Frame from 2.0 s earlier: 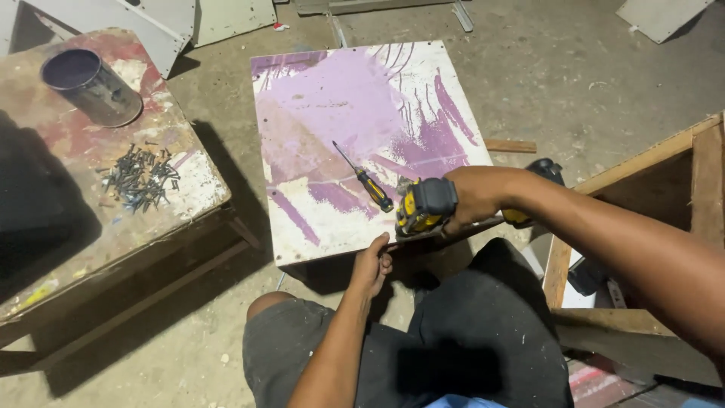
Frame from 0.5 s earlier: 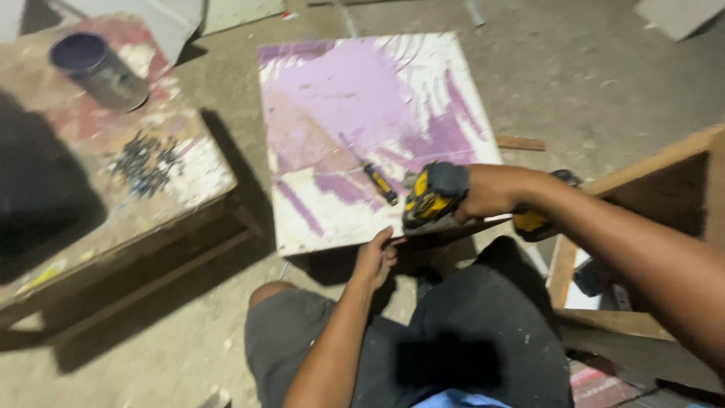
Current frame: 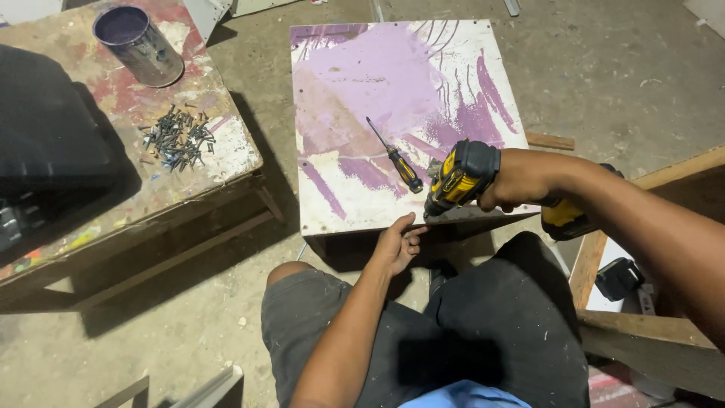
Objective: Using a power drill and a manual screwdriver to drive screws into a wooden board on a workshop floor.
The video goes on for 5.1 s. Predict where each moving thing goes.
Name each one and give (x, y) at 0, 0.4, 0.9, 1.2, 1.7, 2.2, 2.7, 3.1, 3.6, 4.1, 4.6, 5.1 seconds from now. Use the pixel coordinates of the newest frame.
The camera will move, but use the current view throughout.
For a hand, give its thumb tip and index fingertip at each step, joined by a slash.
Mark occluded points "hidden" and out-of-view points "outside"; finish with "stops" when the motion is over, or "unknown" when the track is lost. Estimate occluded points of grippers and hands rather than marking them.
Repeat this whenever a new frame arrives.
yellow and black cordless drill: (504, 184) (509, 175) (511, 169) (515, 169) (509, 182) (518, 171) (551, 135) (559, 144) (499, 118) (473, 117) stops
left hand: (415, 214)/(415, 221) (415, 214)/(415, 222) (414, 214)/(415, 222) (415, 213)/(416, 222) (413, 214)/(413, 222) (413, 213)/(414, 221) (423, 239)/(421, 239) (433, 215)/(429, 211) (437, 217)/(429, 211) (450, 215)/(424, 214) (441, 208)/(424, 216) (434, 210)/(425, 211)
right hand: (491, 214)/(502, 211) (486, 194)/(495, 196) (496, 191)/(495, 183) (496, 188)/(487, 187) (496, 206)/(493, 206) (497, 190)/(487, 189) (539, 156)/(523, 150) (542, 155)/(530, 139) (492, 129)/(474, 86) (470, 130)/(460, 83) (457, 197)/(468, 171) (457, 196)/(469, 171)

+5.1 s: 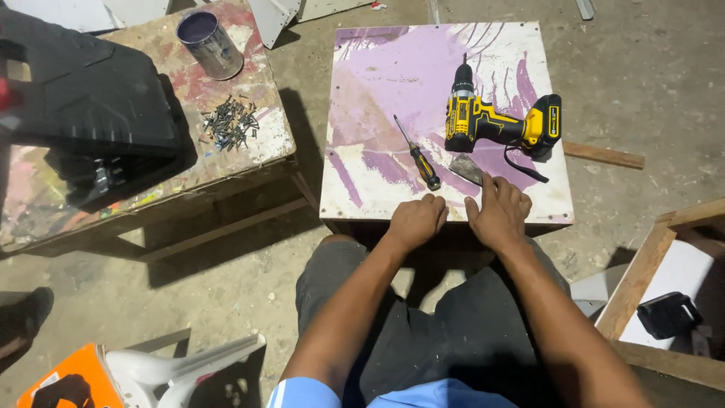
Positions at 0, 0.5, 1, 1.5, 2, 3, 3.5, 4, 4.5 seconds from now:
black and yellow screwdriver: (417, 154) (417, 154) (414, 152) (381, 146) stops
putty knife with wooden handle: (478, 177) (478, 177) (478, 177) (480, 182) (470, 223) (568, 244) (567, 228) (574, 228) (488, 233)
left hand: (443, 210)/(434, 210) (367, 163)/(364, 172) (361, 167)/(360, 169) (367, 166)/(363, 171) (365, 168)/(363, 170) (313, 174)/(317, 179) (315, 183)/(317, 189) stops
right hand: (468, 199)/(485, 176) (437, 164)/(446, 147) (436, 177)/(452, 162) (474, 190)/(491, 175) (456, 196)/(455, 204) (573, 207)/(576, 220) (575, 189)/(584, 196) (566, 200)/(580, 201) (454, 209)/(463, 203)

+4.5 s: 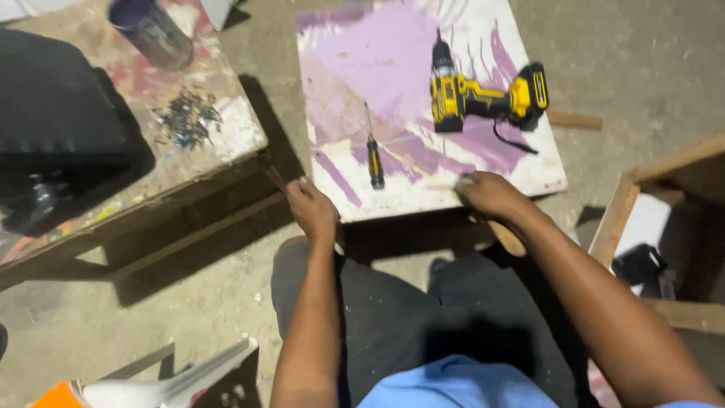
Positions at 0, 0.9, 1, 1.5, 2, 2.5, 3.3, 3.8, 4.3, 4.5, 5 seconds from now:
putty knife with wooden handle: (492, 218) (519, 197) (509, 196) (471, 204) (468, 202) (464, 200) (478, 211) (472, 209) (468, 200) hidden hidden
left hand: (303, 180)/(307, 185) (304, 169)/(306, 174) (304, 166)/(307, 171) (304, 163)/(307, 169) (297, 163)/(299, 168) (298, 161)/(300, 167) (301, 159)/(304, 165) (302, 162)/(304, 168) (298, 164)/(302, 169) (297, 165)/(300, 170) (289, 163)/(291, 166)
right hand: (452, 195)/(459, 187) (503, 166)/(513, 161) (486, 170)/(493, 165) (447, 186)/(452, 190) (438, 179)/(436, 182) (442, 184)/(443, 189) (460, 171)/(456, 183) (450, 186)/(452, 194) (443, 184)/(445, 198) (443, 180)/(438, 184) (435, 187)/(432, 183)

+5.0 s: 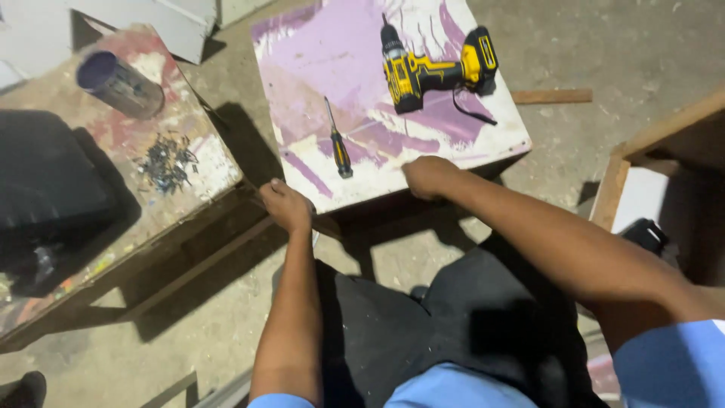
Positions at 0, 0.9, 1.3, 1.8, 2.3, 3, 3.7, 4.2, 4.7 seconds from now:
putty knife with wooden handle: hidden (461, 214) (451, 211) (444, 213) (437, 214) (471, 180) (463, 191) (458, 199) (433, 179)
right hand: (417, 184)/(414, 180) (446, 171)/(442, 178) (424, 188)/(429, 194) (423, 183)/(427, 187) (420, 180)/(415, 195) (432, 185)/(435, 189) (415, 192)/(424, 196) (426, 180)/(431, 185) (417, 183)/(421, 178)

